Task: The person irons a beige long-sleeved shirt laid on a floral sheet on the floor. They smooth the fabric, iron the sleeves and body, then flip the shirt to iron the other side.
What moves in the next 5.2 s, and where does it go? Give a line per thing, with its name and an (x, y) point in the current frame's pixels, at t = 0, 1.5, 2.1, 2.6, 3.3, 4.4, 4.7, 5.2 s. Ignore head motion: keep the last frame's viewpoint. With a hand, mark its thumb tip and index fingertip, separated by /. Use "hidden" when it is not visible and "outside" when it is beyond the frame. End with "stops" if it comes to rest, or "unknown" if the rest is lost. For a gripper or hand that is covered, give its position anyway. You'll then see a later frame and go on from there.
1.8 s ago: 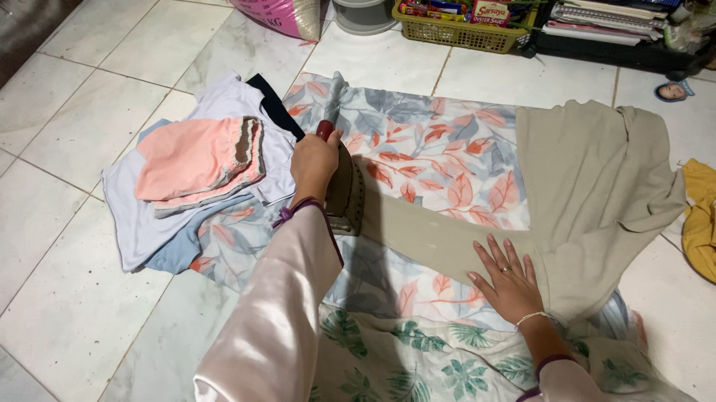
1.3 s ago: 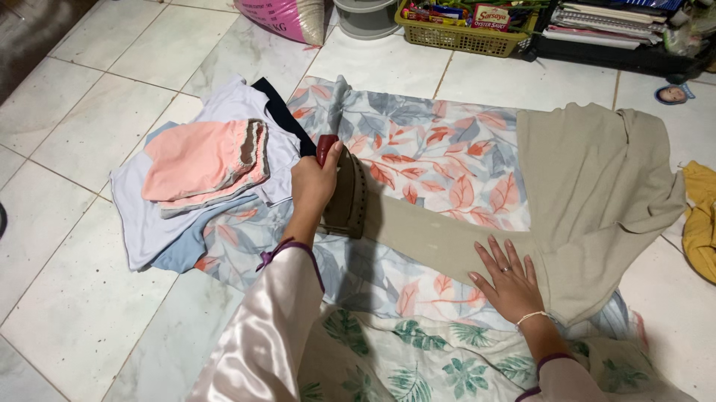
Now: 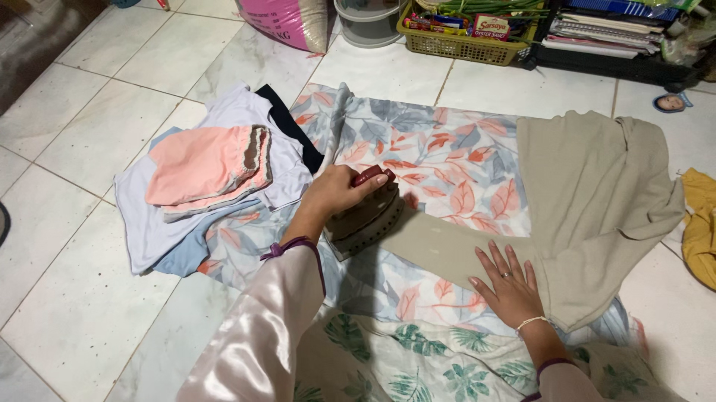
metal iron with red handle: (366, 212) (368, 206) (368, 208) (368, 208) (346, 203) (342, 199) stops
left hand: (382, 180)/(351, 197) (385, 161)/(353, 179) (385, 161)/(354, 179) (386, 162)/(354, 180) (345, 148)/(325, 170) (346, 146)/(322, 162) (339, 149)/(317, 167) (356, 164)/(326, 182)

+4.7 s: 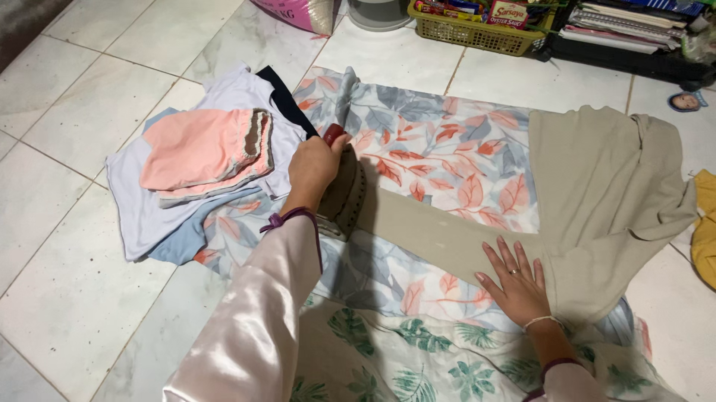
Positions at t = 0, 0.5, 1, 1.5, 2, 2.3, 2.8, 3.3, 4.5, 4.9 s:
metal iron with red handle: (342, 188) (346, 191) (406, 223) (400, 219) (374, 208) (351, 204) (345, 195) (434, 218) (503, 263) (499, 263)
left hand: (347, 136)/(322, 155) (365, 153)/(333, 170) (426, 222)/(403, 198) (414, 212)/(398, 191) (387, 194)/(363, 176) (361, 184)/(336, 171) (352, 171)/(327, 165) (447, 206)/(423, 198) (525, 267)/(490, 229) (530, 270)/(483, 229)
right hand: (479, 278)/(487, 245) (477, 277)/(485, 245) (475, 284)/(505, 239) (476, 286)/(504, 240) (476, 286)/(504, 242) (477, 287)/(505, 241) (481, 289)/(502, 243) (536, 320)/(549, 251) (508, 304)/(532, 256) (506, 304)/(532, 272)

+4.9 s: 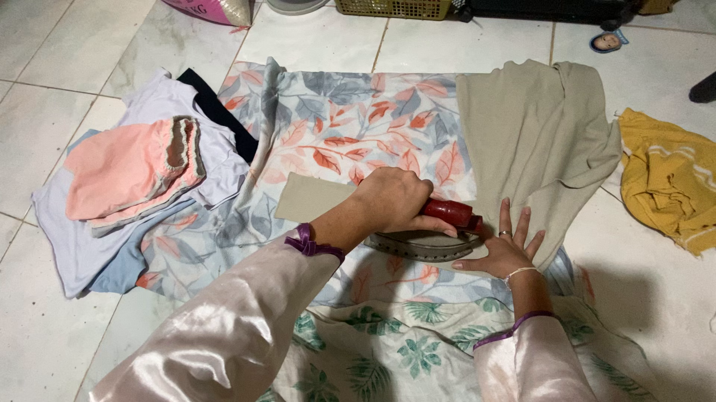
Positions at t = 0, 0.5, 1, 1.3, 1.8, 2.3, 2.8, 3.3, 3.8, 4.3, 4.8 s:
metal iron with red handle: (423, 237) (349, 209) (253, 202) (274, 191) (269, 184) (277, 191) (393, 229) (505, 265) (407, 229) (274, 205) (258, 199)
left hand: (449, 239)/(407, 205) (371, 189)/(327, 179) (257, 163)/(223, 188) (271, 146)/(239, 168) (261, 136)/(237, 155) (267, 153)/(250, 171) (384, 210)/(359, 195) (465, 239)/(439, 218) (396, 203)/(366, 190) (269, 178)/(237, 179) (247, 167)/(222, 168)
right hand: (454, 272)/(477, 236) (453, 273)/(468, 214) (453, 273)/(469, 212) (431, 258)/(447, 214) (426, 266)/(442, 217) (474, 284)/(473, 238) (513, 272)/(529, 290) (514, 266)/(524, 277) (515, 269)/(526, 278) (518, 271)/(529, 280) (519, 274)/(533, 283)

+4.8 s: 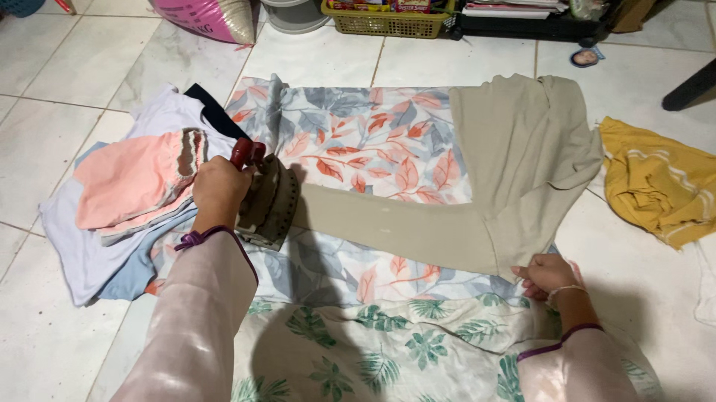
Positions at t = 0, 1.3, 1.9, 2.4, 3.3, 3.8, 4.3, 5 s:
metal iron with red handle: (266, 201) (225, 179) (242, 210) (237, 221) stops
beige long-sleeved shirt: (515, 178) (508, 176) (516, 178) (482, 200) (484, 185) (411, 162) (405, 167) (382, 174)
left hand: (253, 172)/(229, 173) (223, 175)/(215, 184) (274, 254)/(261, 262) (384, 309)/(368, 276) (414, 197)/(412, 189) (328, 102)/(316, 101) (233, 162)/(232, 147) (213, 91)/(220, 73)
right hand: (513, 269)/(527, 278) (506, 258)/(505, 261) (502, 257)/(498, 260) (440, 284)/(440, 279) (477, 244)/(513, 217) (463, 190)/(467, 179) (548, 135)/(550, 137) (542, 31)/(542, 32)

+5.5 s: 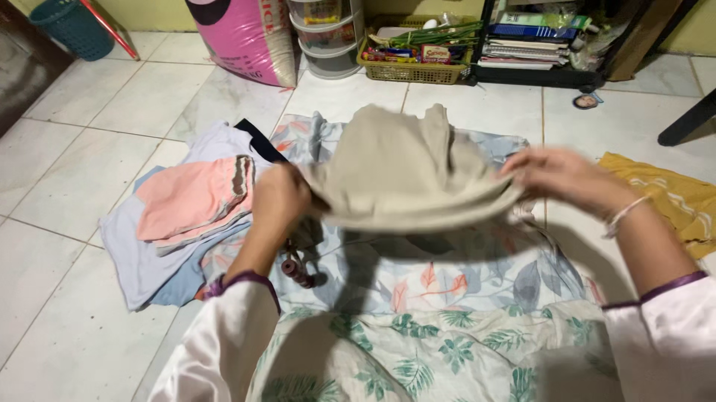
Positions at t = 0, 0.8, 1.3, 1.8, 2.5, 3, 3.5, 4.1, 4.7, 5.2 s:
beige long-sleeved shirt: (403, 176) (408, 203) (403, 224) (412, 218) (464, 222) (482, 49) (429, 224) stops
left hand: (300, 179)/(295, 180) (464, 287)/(464, 250) (354, 287)/(343, 258) (328, 239)/(319, 224) (331, 147)/(322, 117) (289, 43)/(294, 23) (337, 275)/(344, 273) (347, 289)/(340, 282) (347, 276)/(339, 263) (340, 276)/(333, 268)
right hand: (521, 180)/(512, 180) (514, 222)/(521, 213) (470, 288)/(491, 255) (522, 243)/(515, 219) (665, 90)/(651, 86) outside (526, 300)/(517, 286) (491, 311)/(491, 300) (506, 294)/(525, 297) (510, 300)/(520, 293)

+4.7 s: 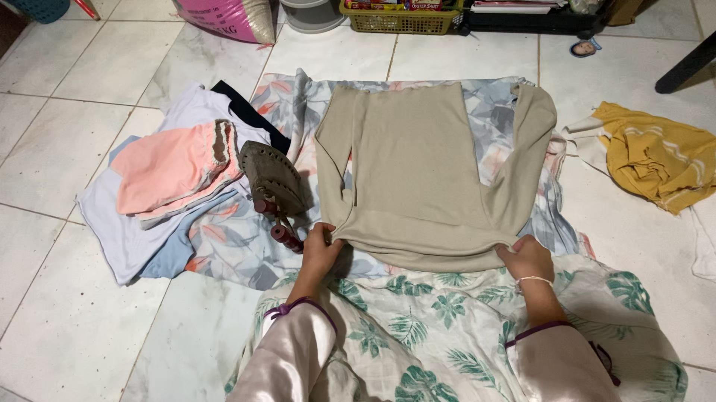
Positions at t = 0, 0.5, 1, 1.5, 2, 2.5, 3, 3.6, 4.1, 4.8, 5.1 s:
metal iron with red handle: (274, 188) (274, 188) (274, 188) (274, 188) (274, 188) (278, 184) (272, 132) (446, 178) (466, 177) (396, 164) (392, 159)
left hand: (340, 239)/(331, 227) (333, 239)/(325, 232) (322, 242)/(312, 236) (316, 241)/(321, 229) (321, 250)/(313, 254) (286, 235)/(271, 247) (262, 130)/(247, 143) (450, 145)/(431, 152) (465, 142)/(447, 150) (387, 129)/(369, 135) (385, 123)/(368, 131)
right hand: (497, 248)/(516, 250) (501, 254)/(511, 247) (523, 256)/(511, 247) (525, 265)/(511, 256) (519, 251)/(511, 252) (474, 231)/(464, 217) (460, 230)/(466, 205) (465, 241)/(467, 206) (466, 236)/(467, 214) (466, 236)/(470, 202) (466, 235)/(471, 202)

